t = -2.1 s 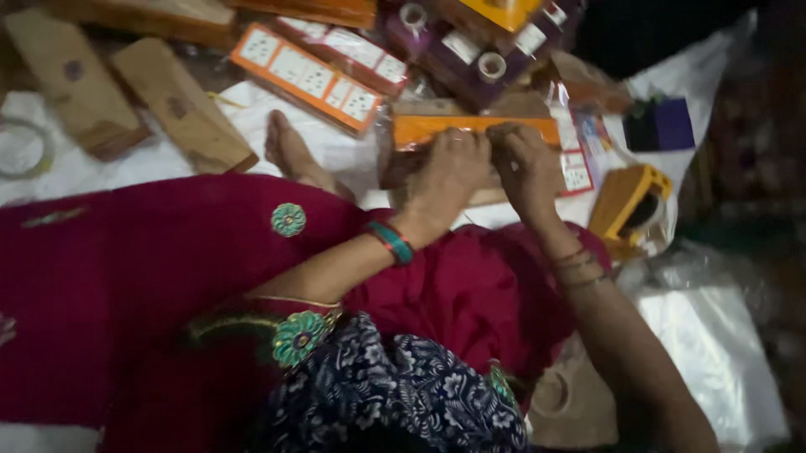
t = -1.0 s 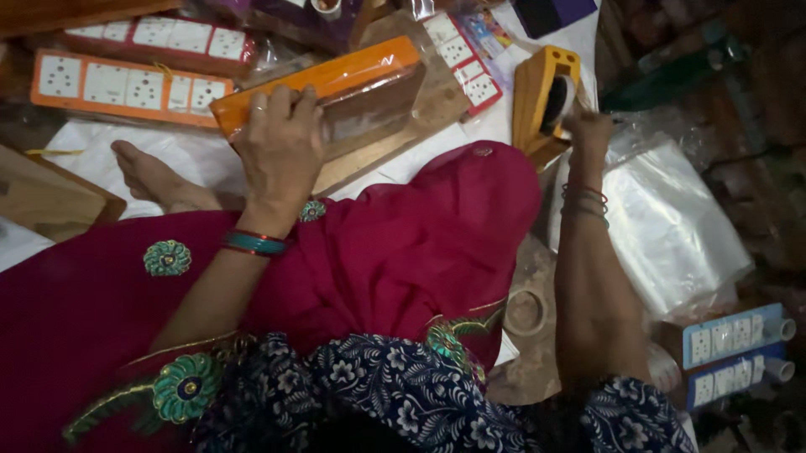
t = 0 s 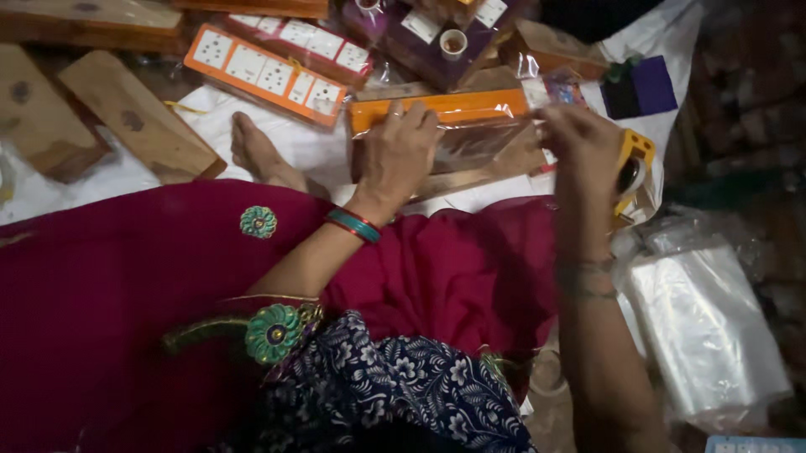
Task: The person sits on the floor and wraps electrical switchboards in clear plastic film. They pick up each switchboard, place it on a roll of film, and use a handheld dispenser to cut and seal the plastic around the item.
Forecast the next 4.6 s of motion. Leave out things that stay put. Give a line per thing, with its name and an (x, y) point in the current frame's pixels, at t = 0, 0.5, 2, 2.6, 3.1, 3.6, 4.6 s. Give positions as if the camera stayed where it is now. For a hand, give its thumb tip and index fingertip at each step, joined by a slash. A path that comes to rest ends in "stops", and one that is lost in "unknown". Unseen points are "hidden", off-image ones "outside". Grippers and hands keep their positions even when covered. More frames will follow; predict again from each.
orange wooden switchboard in clear plastic: (440, 128) (440, 124) (446, 127) (435, 122) (440, 118) (434, 120) (462, 104)
left hand: (441, 133)/(429, 122) (440, 128)/(453, 87) (378, 130)/(386, 119) (368, 148)/(371, 121) (366, 149)/(376, 132) (369, 147)/(375, 132) (411, 139)/(420, 96)
right hand: (553, 118)/(545, 121) (467, 96)/(477, 83) (433, 145)/(457, 82) (527, 123)/(563, 77) (612, 190)/(607, 190) (609, 226)/(603, 228) (427, 102)/(439, 94)

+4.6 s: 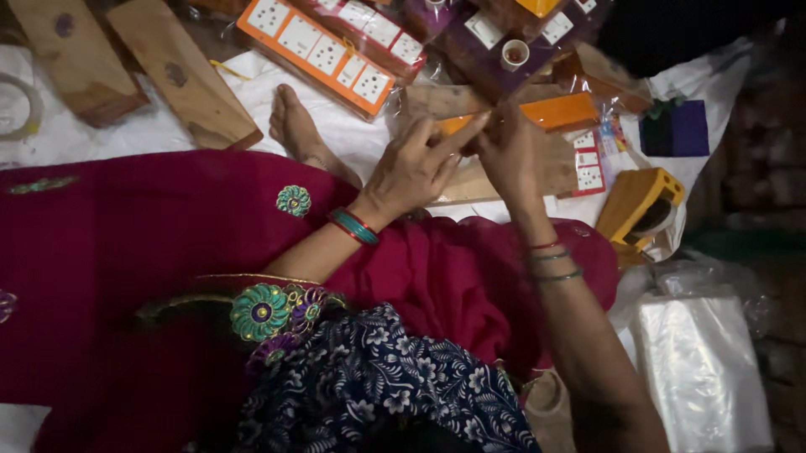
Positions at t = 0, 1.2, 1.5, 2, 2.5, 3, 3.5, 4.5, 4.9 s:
orange wooden switchboard in clear plastic: (510, 132) (475, 155) (462, 148) (450, 143) (444, 138) (454, 140) (460, 143) (464, 138) (479, 138)
left hand: (454, 157)/(474, 119) (433, 161)/(439, 99) (501, 172)/(531, 111) (504, 158)/(511, 105) (498, 156)/(507, 101) (514, 150)/(515, 82) (520, 132)/(526, 89) (489, 169)/(507, 113) (438, 143)/(462, 84)
right hand: (474, 123)/(487, 117) (464, 204)/(475, 208) (549, 208)/(554, 206) (629, 230)/(630, 232) (620, 269)/(617, 273) (640, 226)/(634, 225) (540, 115)/(540, 118) (500, 178)/(514, 176) (523, 180)/(548, 170)

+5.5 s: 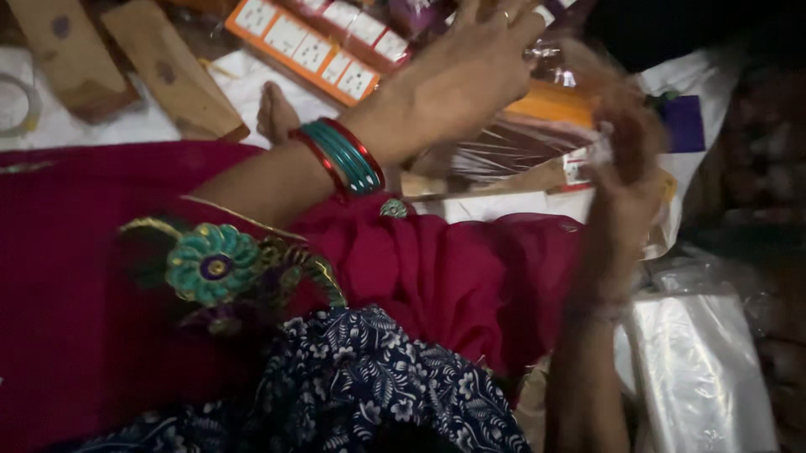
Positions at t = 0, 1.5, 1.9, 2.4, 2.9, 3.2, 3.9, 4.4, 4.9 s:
orange wooden switchboard in clear plastic: (510, 132) (526, 132) (553, 137) (538, 136) (529, 135) (513, 131) (521, 129) (509, 123) (515, 134)
left hand: (504, 95)/(549, 84) (561, 78)/(577, 42) (547, 157)/(606, 86) (574, 120)/(625, 83) (622, 21)/(624, 15) (464, 76)/(457, 6) (517, 124)/(525, 108) (514, 75)/(520, 26) (514, 92)/(520, 83)
right hand: (583, 171)/(621, 118) (676, 129)/(674, 108) (595, 170)/(640, 122) (564, 160)/(593, 119) (576, 165)/(581, 118) (571, 154)/(580, 116) (581, 138)/(584, 118) (590, 95)/(595, 60) (592, 115)/(591, 94)

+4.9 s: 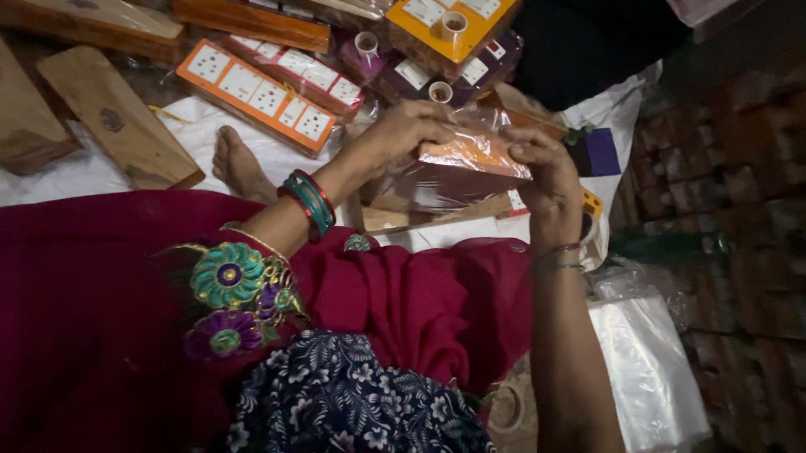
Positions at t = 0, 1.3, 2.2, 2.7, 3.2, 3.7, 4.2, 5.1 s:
orange wooden switchboard in clear plastic: (456, 170) (448, 162) (426, 165) (442, 167) (449, 167) (453, 164) (452, 162) (459, 162)
left hand: (452, 135)/(456, 126) (490, 183)/(484, 159) (449, 170)/(465, 164) (483, 179)/(489, 163) (499, 189)/(498, 150) (465, 175)/(496, 125) (465, 180)/(494, 142) (471, 181)/(417, 96)
right hand: (518, 153)/(515, 136) (602, 247)/(615, 234) (554, 281)/(551, 285) (600, 247)/(587, 239) (502, 171)/(521, 171) (503, 205)/(511, 211) (577, 239)/(575, 240) (529, 261)/(522, 260)

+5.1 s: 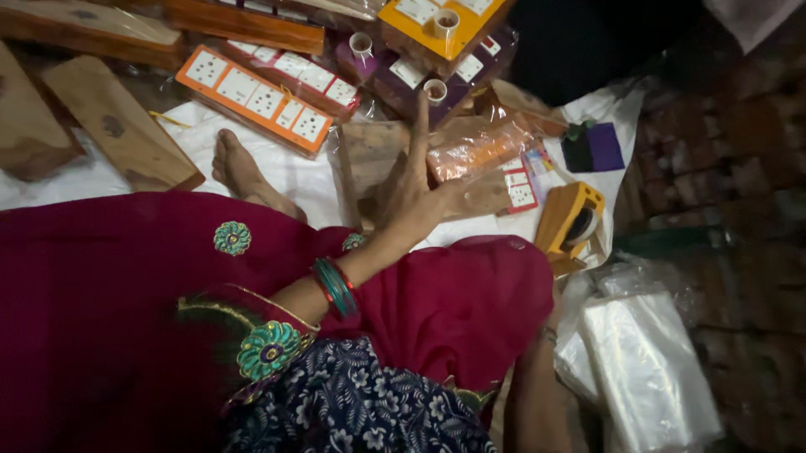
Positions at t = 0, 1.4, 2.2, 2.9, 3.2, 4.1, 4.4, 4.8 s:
orange wooden switchboard in clear plastic: (460, 161) (461, 165) (451, 169) (466, 161) (465, 163) (437, 155) (453, 162) (460, 169)
left hand: (471, 180)/(415, 97) (447, 155)/(451, 133) (359, 163)/(340, 123) (483, 177)/(496, 120) (482, 179)/(502, 156) (457, 181)/(479, 167) (473, 183)/(489, 128) (483, 183)/(518, 138)
right hand: (535, 259)/(528, 259) (434, 222)/(445, 228) (419, 220)/(428, 223) (480, 225)/(484, 222) (617, 237)/(611, 249) (539, 277)/(533, 274) (579, 257)/(568, 254) (515, 163)/(508, 154)

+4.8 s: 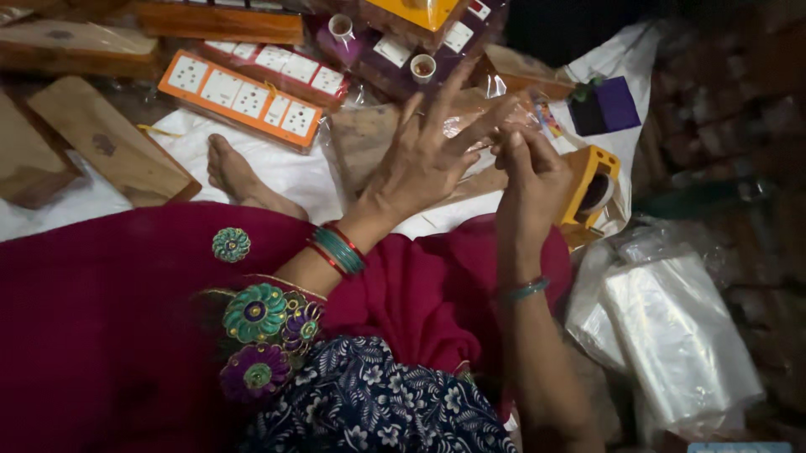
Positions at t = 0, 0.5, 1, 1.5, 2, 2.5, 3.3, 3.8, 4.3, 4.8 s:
orange wooden switchboard in clear plastic: (460, 145) (470, 137) (465, 145) (421, 150) (430, 152) (435, 147) (411, 149) (421, 149) (428, 151) (420, 150)
left hand: (481, 157)/(511, 105) (480, 155)/(486, 106) (425, 188)/(388, 136) (438, 178)/(421, 123) (345, 143)/(330, 104) (330, 153)/(332, 137) (325, 155)/(325, 142) (305, 141)/(305, 140) (334, 153)/(337, 133) (317, 147)/(314, 142)
right hand: (512, 133)/(504, 124) (497, 150)/(511, 155) (444, 209)/(451, 208) (441, 208)/(444, 209) (446, 212)/(448, 208) (452, 208)/(453, 207) (440, 201)/(442, 200) (450, 205)/(449, 210) (453, 199)/(453, 204) (448, 202)/(449, 202)

